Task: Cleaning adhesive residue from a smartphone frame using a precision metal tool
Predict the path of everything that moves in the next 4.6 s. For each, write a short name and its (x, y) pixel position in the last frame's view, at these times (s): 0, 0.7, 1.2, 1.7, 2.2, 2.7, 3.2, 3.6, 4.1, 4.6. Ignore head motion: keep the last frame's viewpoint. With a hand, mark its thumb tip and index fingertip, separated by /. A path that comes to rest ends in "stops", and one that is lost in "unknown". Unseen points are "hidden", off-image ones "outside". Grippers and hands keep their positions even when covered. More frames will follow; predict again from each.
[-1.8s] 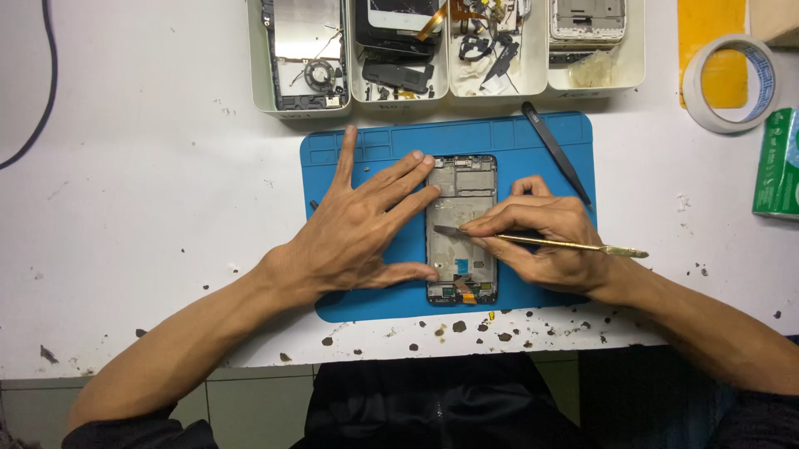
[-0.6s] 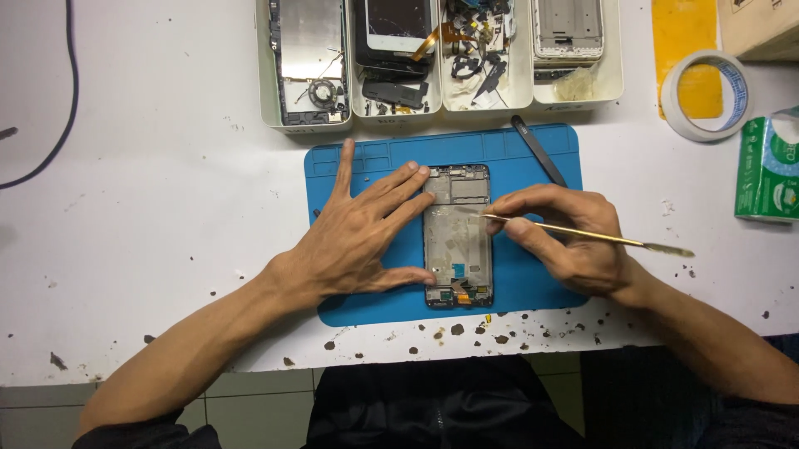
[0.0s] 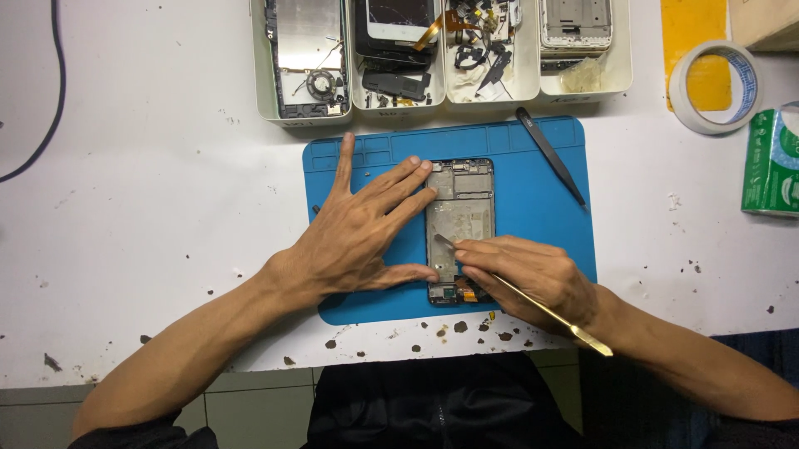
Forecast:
gold metal spatula tool: (524, 296) (502, 307) (508, 304) (500, 303) (509, 302) (519, 292) (511, 293) (518, 292) (497, 302) (521, 294)
right hand: (465, 277)/(458, 258) (452, 271)/(450, 257) (454, 273)/(451, 258) (453, 271)/(449, 257) (454, 270)/(451, 254) (464, 268)/(457, 249) (456, 264)/(451, 245) (461, 267)/(455, 251) (449, 266)/(447, 251) (462, 268)/(456, 254)

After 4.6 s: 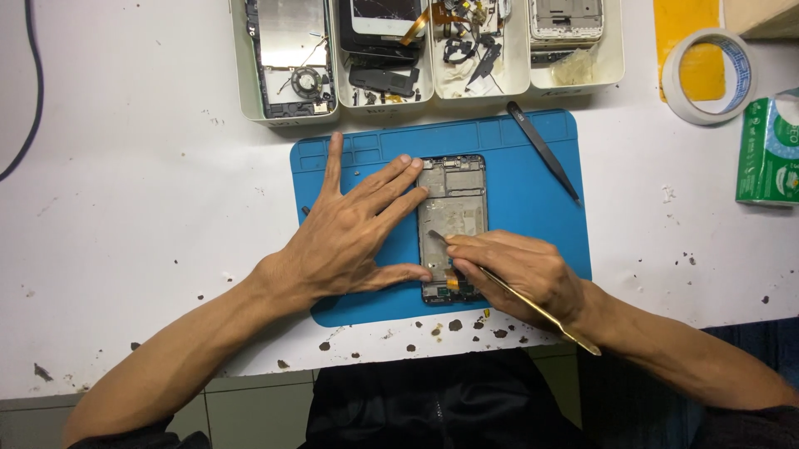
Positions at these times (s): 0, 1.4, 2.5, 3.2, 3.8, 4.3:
gold metal spatula tool: (514, 292) (507, 283) (532, 242) (532, 228) (565, 197) (498, 178)
left hand: (433, 282)/(426, 187) (433, 282)/(427, 187) (433, 282)/(427, 187) (432, 283)/(427, 175) (372, 166)/(372, 163) (389, 185)/(389, 163)
right hand: (454, 267)/(448, 253) (452, 265)/(447, 244) (464, 237)/(460, 222) (473, 230)/(457, 211) (484, 201)/(473, 188) (427, 181)/(425, 171)

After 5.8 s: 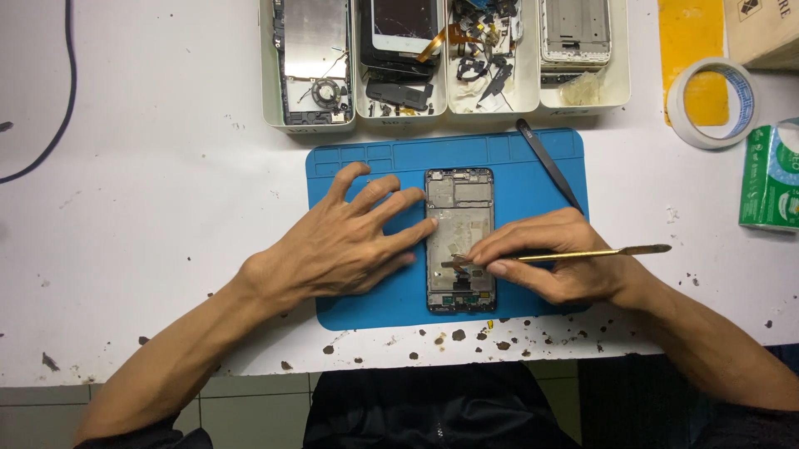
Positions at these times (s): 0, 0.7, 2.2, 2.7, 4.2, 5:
gold metal spatula tool: (556, 256) (551, 267) (532, 257) (522, 264) (539, 241) (617, 193)
left hand: (415, 262)/(431, 223) (427, 284)/(430, 240) (435, 314)/(438, 311) stops
right hand: (487, 270)/(475, 262) (484, 285)/(471, 277) (472, 245)/(463, 244) (462, 243)/(457, 244) (474, 237)/(468, 237) (534, 189)/(533, 181)

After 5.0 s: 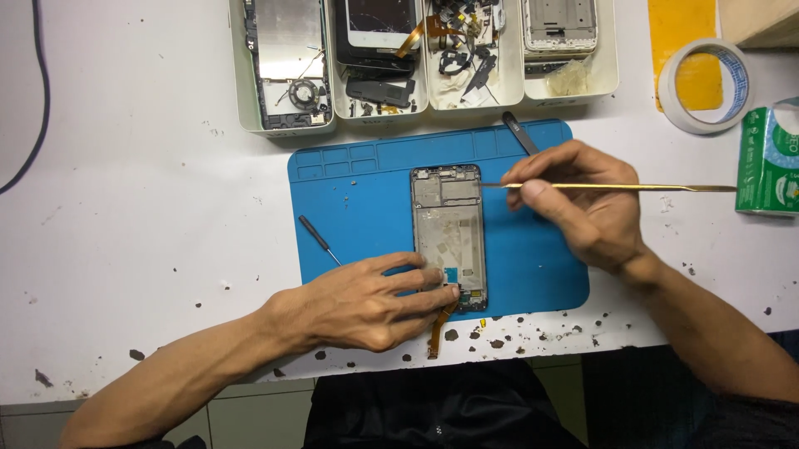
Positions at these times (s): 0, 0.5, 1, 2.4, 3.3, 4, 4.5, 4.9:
gold metal spatula tool: (605, 187) (638, 175) (662, 170) (639, 190) (624, 196) (621, 175) (622, 145) (605, 134)
left hand: (427, 313)/(431, 315) (429, 323)/(436, 312) (416, 277)/(423, 227) (428, 276)/(438, 214) (419, 228)/(387, 226) (420, 265)/(419, 228) (409, 227)/(391, 223) (410, 247)/(408, 217)
right hand: (521, 185)/(520, 177) (552, 172)/(558, 155) (573, 168)/(580, 157) (569, 167)/(557, 153) (540, 194)/(555, 182) (557, 179)/(537, 175) (582, 149)/(554, 171) (583, 149)/(564, 190)

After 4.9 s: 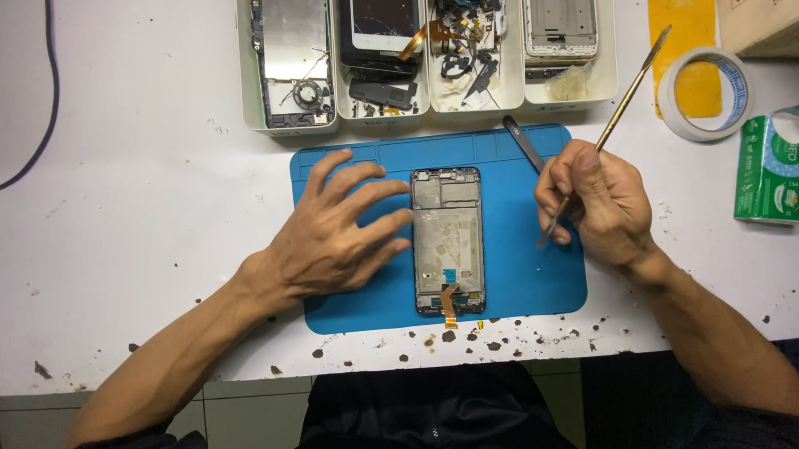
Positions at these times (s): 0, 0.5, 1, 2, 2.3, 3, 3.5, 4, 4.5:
gold metal spatula tool: (604, 137) (608, 139) (548, 185) (538, 253) (532, 259) (521, 276) (520, 277) stops
left hand: (409, 246)/(408, 216) (421, 269)/(419, 222) (418, 263)/(417, 221) (418, 265)/(428, 224) (417, 270)/(428, 222) (418, 277)/(428, 223) stops
right hand: (582, 151)/(563, 192) (570, 159)/(553, 191) (471, 217)/(471, 202) (461, 245)/(460, 230) (458, 245)/(460, 235) (456, 250)/(460, 242) stops

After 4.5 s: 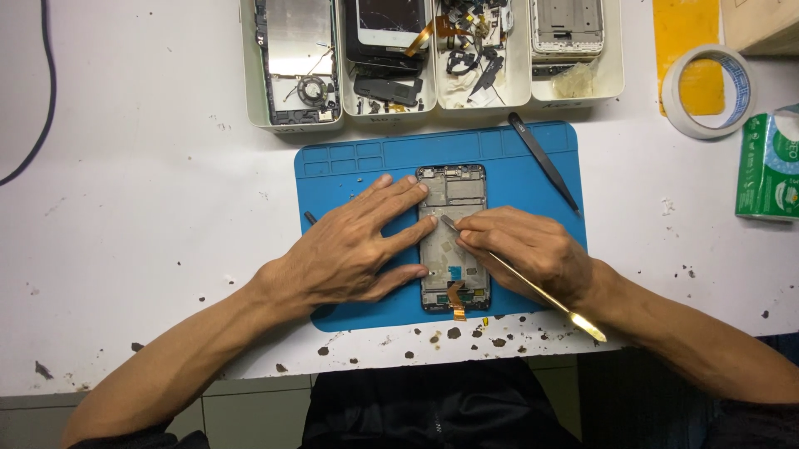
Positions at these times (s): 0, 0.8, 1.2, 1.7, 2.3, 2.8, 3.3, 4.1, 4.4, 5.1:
gold metal spatula tool: (524, 279) (515, 283) (534, 271) (525, 274) (545, 253) (538, 257) (567, 209) (550, 224) (549, 215) (551, 210)
right hand: (461, 246)/(463, 239) (456, 246)/(459, 240) (464, 243)/(466, 235) (460, 244)/(464, 236) (466, 235)/(473, 229) (461, 238)/(467, 229) (482, 216)/(483, 199) (464, 221)/(473, 214) stops

